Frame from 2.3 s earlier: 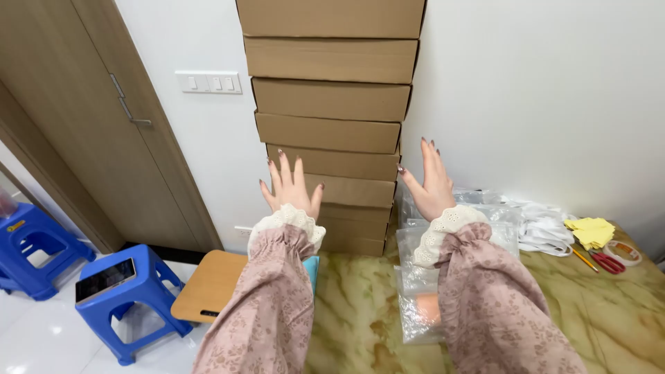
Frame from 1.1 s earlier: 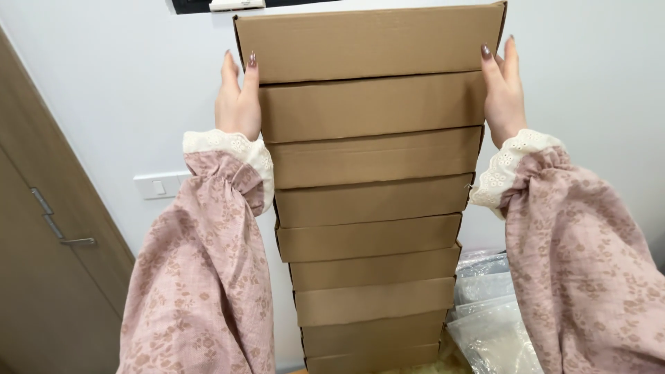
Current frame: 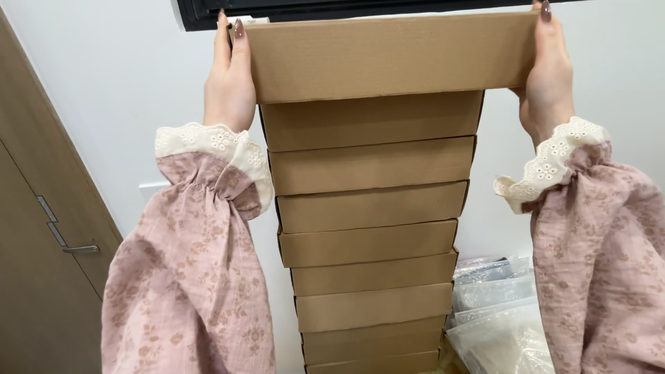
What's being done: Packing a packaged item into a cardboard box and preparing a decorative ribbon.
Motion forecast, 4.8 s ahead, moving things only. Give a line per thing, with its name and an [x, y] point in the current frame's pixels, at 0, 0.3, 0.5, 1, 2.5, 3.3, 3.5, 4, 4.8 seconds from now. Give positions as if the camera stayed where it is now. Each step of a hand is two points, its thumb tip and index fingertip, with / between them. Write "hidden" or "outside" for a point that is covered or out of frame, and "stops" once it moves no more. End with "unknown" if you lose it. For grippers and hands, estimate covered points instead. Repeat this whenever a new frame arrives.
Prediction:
flat brown cardboard box: [389, 58] [390, 71] [391, 69] [386, 107] outside outside outside outside outside
left hand: [235, 25]/[222, 13] [228, 53]/[224, 35] [216, 76]/[217, 47] [222, 169]/[238, 142] outside outside outside outside outside
right hand: [549, 11]/[526, 7] [565, 28]/[542, 14] [567, 56]/[560, 29] [577, 134]/[533, 114] outside outside outside outside outside

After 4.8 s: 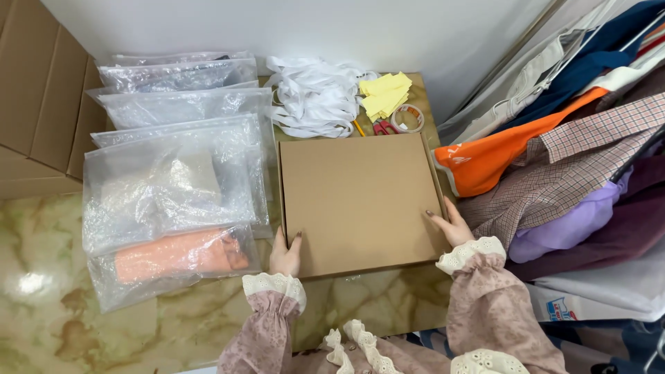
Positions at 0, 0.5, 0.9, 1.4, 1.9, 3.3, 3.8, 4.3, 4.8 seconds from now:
flat brown cardboard box: [362, 204] [361, 201] [368, 206] [369, 215] [370, 201] [367, 169] stops
clear zip bag with cream item: [166, 189] [166, 189] [166, 189] [166, 189] [166, 189] [166, 189] [181, 185] [161, 185] [183, 195]
left hand: [301, 233]/[282, 225] [297, 260]/[283, 258] [304, 262]/[288, 263] [310, 274]/[293, 308] [295, 185]/[278, 191] [138, 236]/[137, 239] [105, 241]/[112, 258] [48, 233]/[42, 231] [116, 250]/[111, 242]
right hand: [427, 214]/[443, 196] [438, 237]/[447, 234] [441, 241]/[454, 235] [444, 246]/[461, 242] [621, 164]/[538, 143] [332, 142]/[331, 129] [246, 189]/[251, 192] [237, 179]/[243, 183] [247, 175]/[249, 176]

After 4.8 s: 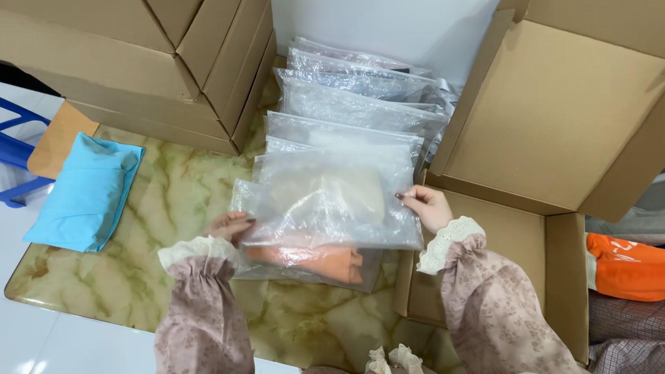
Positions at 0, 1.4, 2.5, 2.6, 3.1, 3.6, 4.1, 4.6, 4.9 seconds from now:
flat brown cardboard box: [503, 223] [503, 223] [503, 223] [503, 223] [507, 185] [533, 191] [548, 270] [514, 278] [512, 276]
clear zip bag with cream item: [332, 197] [539, 256] [551, 259] [551, 259] [551, 259] [551, 259] [551, 259] hidden hidden
left hand: [251, 225]/[244, 213] [455, 230]/[458, 220] [492, 145]/[480, 106] [478, 129]/[454, 91] [465, 114]/[450, 124] [482, 161]/[473, 149] [481, 259]/[463, 225] [394, 330]/[423, 291] [391, 337]/[412, 295]
right hand: [400, 199]/[403, 201] [580, 263]/[581, 261] [644, 186]/outside [638, 166]/outside [641, 153]/[630, 163] [645, 215]/[627, 224] [662, 335]/outside outside/[645, 361] outside/[625, 363]

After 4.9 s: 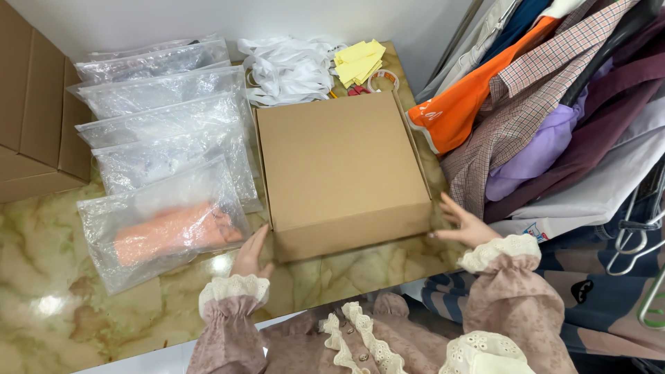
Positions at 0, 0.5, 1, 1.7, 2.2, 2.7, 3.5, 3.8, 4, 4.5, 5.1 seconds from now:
flat brown cardboard box: [345, 171] [342, 173] [353, 176] [355, 123] [349, 113] [358, 166] [347, 174] stops
left hand: [268, 267]/[269, 224] [287, 219]/[265, 213] [278, 203]/[253, 186] [217, 111]/[228, 136] [249, 113]/[223, 101] [254, 199]/[228, 176] [333, 216]/[318, 190] [312, 181]/[292, 160] [305, 193]/[281, 173] [301, 211]/[275, 192] [154, 238]/[146, 239]
right hand: [437, 236]/[444, 193] [397, 197]/[423, 176] [451, 171]/[450, 153] [494, 71]/[463, 81] [434, 80]/[450, 60] [454, 169]/[478, 134] [344, 203]/[351, 177] [348, 170]/[358, 143] [378, 176]/[393, 151] [392, 180]/[413, 161] [262, 191]/[258, 177]

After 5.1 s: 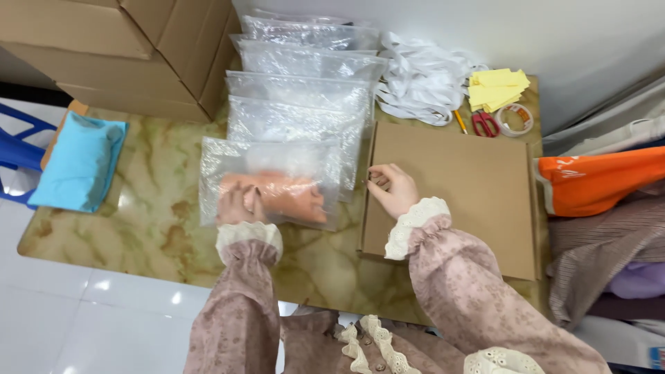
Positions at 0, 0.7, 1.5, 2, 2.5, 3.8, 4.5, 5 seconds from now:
bunch of clear zip bags with orange and white items: [274, 179] [254, 157] [259, 130] [261, 135] [262, 141] [262, 135] [260, 134] outside
left hand: [258, 192]/[250, 190] [224, 165]/[221, 165] [230, 131]/[226, 129] [238, 130]/[227, 128] [238, 140]/[236, 142] [224, 128]/[223, 134] [217, 124]/[219, 130] outside/[193, 1]
right hand: [367, 186]/[369, 171] [331, 159]/[338, 159] [340, 136]/[346, 137] [338, 139]/[347, 140] [329, 146]/[355, 127] [331, 140]/[341, 135] [333, 134]/[340, 136] outside

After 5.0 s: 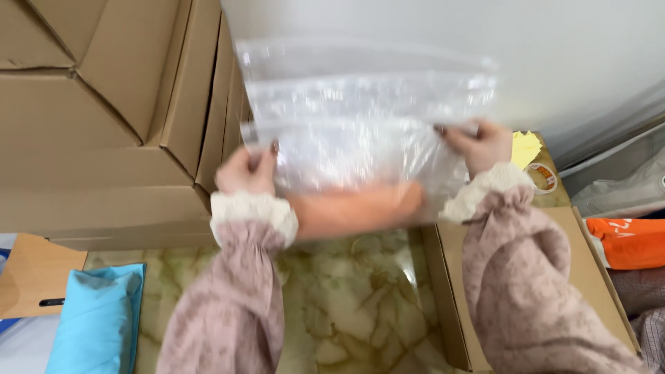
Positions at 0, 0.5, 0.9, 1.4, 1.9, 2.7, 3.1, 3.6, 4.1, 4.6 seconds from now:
flat brown cardboard box: [556, 291] [556, 291] [556, 291] [556, 291] [556, 291] [528, 288] [547, 338] outside [340, 350] [320, 338]
bunch of clear zip bags with orange and white items: [362, 151] [356, 65] [352, 84] [346, 89] [335, 97] [337, 110] stops
left hand: [271, 151]/[275, 157] [274, 17]/[267, 44] [281, 55]/[276, 56] [334, 138]/[318, 103] [345, 152]/[324, 118] [470, 321]/[432, 300] [467, 367]/[433, 346] outside outside [406, 284]/[386, 256]
right hand: [442, 131]/[449, 127] [429, 24]/[436, 28] [408, 56]/[418, 56] [389, 79]/[435, 46] [418, 122]/[433, 97] [587, 294]/[604, 297] [609, 342]/[616, 342] outside/[530, 353] outside/[441, 341] [479, 260]/[475, 252]

